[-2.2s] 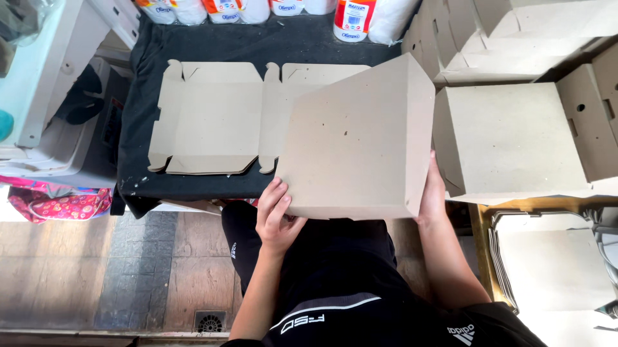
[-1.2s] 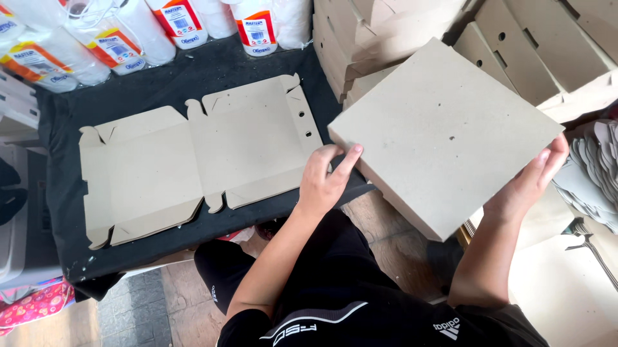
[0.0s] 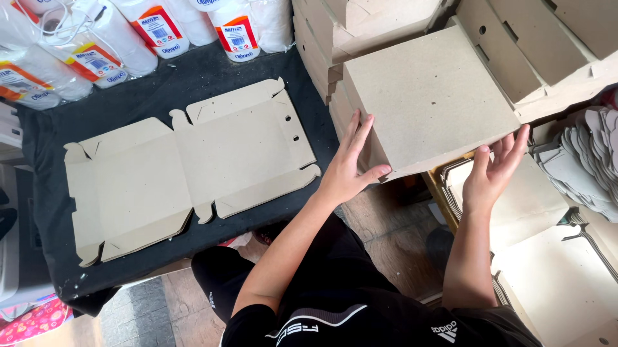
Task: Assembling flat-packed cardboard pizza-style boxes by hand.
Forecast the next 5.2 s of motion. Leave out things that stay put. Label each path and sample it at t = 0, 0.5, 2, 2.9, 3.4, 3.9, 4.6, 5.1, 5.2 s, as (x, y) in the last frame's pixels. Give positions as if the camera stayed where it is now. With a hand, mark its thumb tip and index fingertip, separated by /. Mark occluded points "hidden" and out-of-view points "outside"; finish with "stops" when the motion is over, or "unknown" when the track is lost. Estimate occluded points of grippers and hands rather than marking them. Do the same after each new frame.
foldable cardboard pizza box blank: (188, 168) (188, 168) (189, 165) (184, 167) (187, 166) (187, 165) (208, 185) (202, 187) (201, 188)
left hand: (390, 168)/(370, 115) (319, 183)/(315, 165) (264, 184)/(265, 180) (258, 194)/(255, 187) (255, 184)/(261, 175) (251, 189)/(258, 179) (280, 217)/(274, 202) (247, 183)/(259, 182) (250, 183)/(263, 185)
right hand: (486, 148)/(527, 127) (482, 164)/(510, 152) (316, 188)/(316, 173) (314, 188)/(315, 168) (309, 185)/(308, 165) (305, 181)/(310, 151) (282, 197)/(287, 153) (269, 224)/(258, 182) (268, 224)/(260, 182)

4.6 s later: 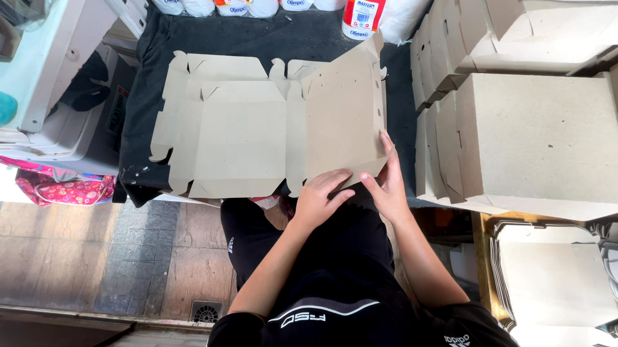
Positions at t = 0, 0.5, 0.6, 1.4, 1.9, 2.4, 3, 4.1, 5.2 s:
foldable cardboard pizza box blank: (293, 135) (288, 135) (287, 135) (284, 139) (279, 148) (278, 155) (262, 156) (242, 175) (264, 151)
left hand: (352, 190)/(351, 175) (339, 146)/(347, 151) (340, 148)/(349, 155) (353, 174)/(354, 179) (351, 178)/(357, 179) (357, 203)/(345, 170) (305, 220)/(278, 198) (263, 242)/(225, 212) (257, 198)/(209, 189)
right hand: (362, 173)/(385, 135) (344, 191)/(354, 149) (346, 191)/(355, 149) (350, 178)/(362, 164) (350, 179)/(361, 168) (375, 162)/(376, 149) (364, 121)/(366, 101) (297, 139)/(293, 140) (391, 110)/(387, 108)

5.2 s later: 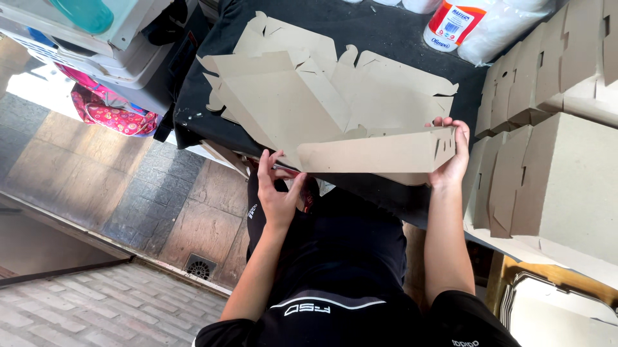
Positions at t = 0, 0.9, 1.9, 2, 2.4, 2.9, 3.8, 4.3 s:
foldable cardboard pizza box blank: (323, 130) (340, 138) (350, 140) (344, 139) (316, 127) (371, 110) (387, 131) (387, 139)
left hand: (304, 173)/(263, 151) (356, 162)/(353, 135) (361, 172)/(360, 145) (363, 172)/(352, 137) (334, 160)/(309, 131) (291, 160)/(276, 123) (315, 155)/(295, 136) (342, 176)/(330, 155)
right hand: (460, 127)/(456, 124) (518, 154)/(497, 133) (520, 143)/(496, 127) (513, 144)/(509, 125) (503, 148)/(510, 138) (431, 157)/(444, 133) (388, 168)/(419, 133) (382, 180)/(400, 142)

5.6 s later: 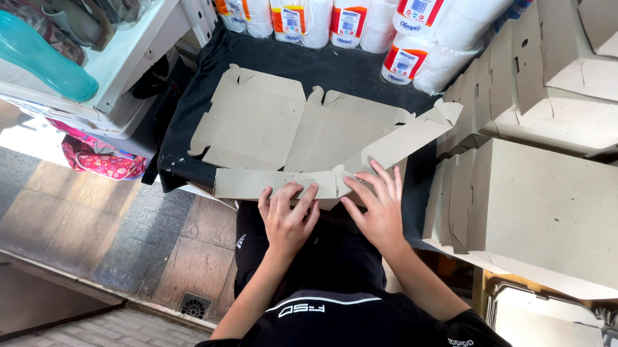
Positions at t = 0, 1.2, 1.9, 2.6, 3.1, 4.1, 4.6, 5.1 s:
foldable cardboard pizza box blank: (340, 175) (344, 187) (339, 186) (341, 183) (341, 181) (341, 182) (340, 179) (340, 176)
left hand: (316, 198)/(316, 187) (318, 213)/(325, 195) (316, 209)/(322, 188) (320, 206)/(323, 193) (322, 206)/(324, 192) (328, 224)/(317, 186) (327, 231)/(331, 182) (327, 226)/(336, 181)
right hand: (341, 196)/(344, 178) (344, 195)/(355, 182) (349, 184)/(354, 179) (355, 175)/(357, 170) (350, 178)/(351, 176) (343, 187)/(341, 186) (331, 195)/(336, 190) (334, 195)/(335, 191)

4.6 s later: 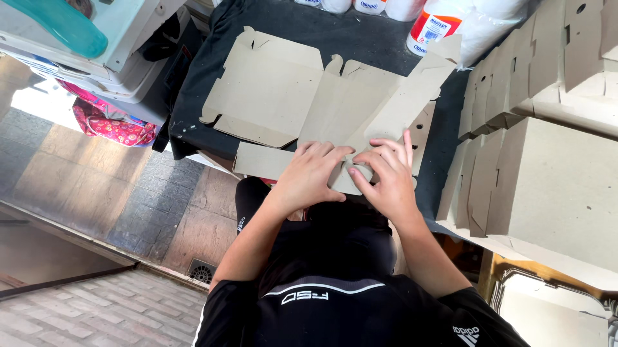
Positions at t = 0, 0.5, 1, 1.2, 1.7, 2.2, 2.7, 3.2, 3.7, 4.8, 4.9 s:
foldable cardboard pizza box blank: (359, 149) (359, 146) (359, 145) (359, 145) (356, 144) (339, 151) (327, 156) (328, 151) (331, 145) stops
left hand: (341, 203)/(349, 153) (341, 198)/(354, 152) (342, 189)/(350, 134) (344, 189)/(355, 137) (370, 187)/(347, 151) (337, 190)/(343, 166) (320, 199)/(332, 178) (323, 196)/(336, 175) (327, 193)/(348, 161) stops
right hand: (349, 167)/(354, 161) (352, 166)/(353, 162) (346, 184)/(354, 154) (347, 188)/(353, 156) (364, 167)/(369, 144) (445, 106)/(462, 92) (442, 104)/(452, 87) (464, 99)/(467, 96) (469, 98)/(470, 97) (443, 105)/(431, 106) (439, 105)/(432, 100)

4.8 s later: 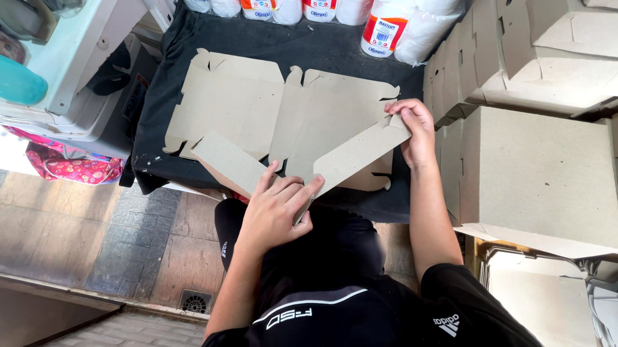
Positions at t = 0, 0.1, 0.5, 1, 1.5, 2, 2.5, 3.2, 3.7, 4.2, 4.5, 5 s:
foldable cardboard pizza box blank: (301, 164) (300, 164) (289, 169) (288, 157) (289, 135) (286, 151) (286, 152) (285, 153) (285, 151) (287, 150) (290, 152) (292, 153)
left hand: (306, 212)/(321, 179) (304, 212)/(319, 179) (292, 201)/(305, 170) (290, 217)/(306, 194) (281, 175)/(286, 161) (268, 185)/(266, 187) (264, 190)/(269, 184) (289, 198)/(276, 187) (289, 202)/(280, 186) (287, 196)/(274, 184) stops
right hand: (404, 109)/(392, 111) (400, 111)/(392, 105) (399, 128)/(420, 103) (416, 170)/(456, 149) (378, 161)/(380, 154) (387, 136)/(398, 123) (383, 150)/(391, 138) (392, 148)/(396, 135) (398, 148)/(397, 137) (394, 147)/(386, 143) (384, 156)/(381, 154) (379, 159)/(380, 152)

